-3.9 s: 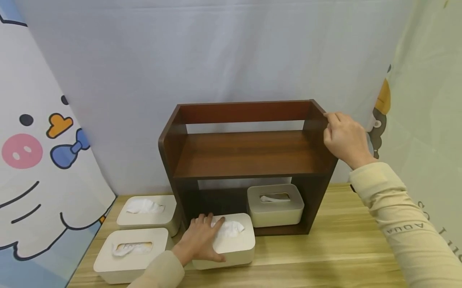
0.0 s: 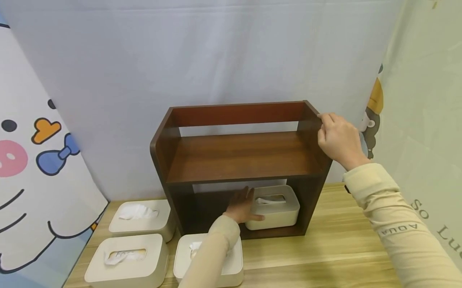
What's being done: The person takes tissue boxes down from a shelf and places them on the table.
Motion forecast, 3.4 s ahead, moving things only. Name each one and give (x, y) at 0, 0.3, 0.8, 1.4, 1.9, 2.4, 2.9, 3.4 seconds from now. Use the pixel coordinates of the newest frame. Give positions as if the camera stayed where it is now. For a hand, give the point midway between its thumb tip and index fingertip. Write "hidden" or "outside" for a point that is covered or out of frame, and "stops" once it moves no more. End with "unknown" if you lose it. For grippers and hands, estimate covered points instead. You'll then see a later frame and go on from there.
cream tissue box: (271, 206) (271, 207) (268, 210) (268, 211) (269, 212) (275, 218) (283, 234) (291, 249)
left hand: (254, 200) (254, 200) (252, 204) (258, 205) (260, 206) (265, 213) (272, 227) (281, 243)

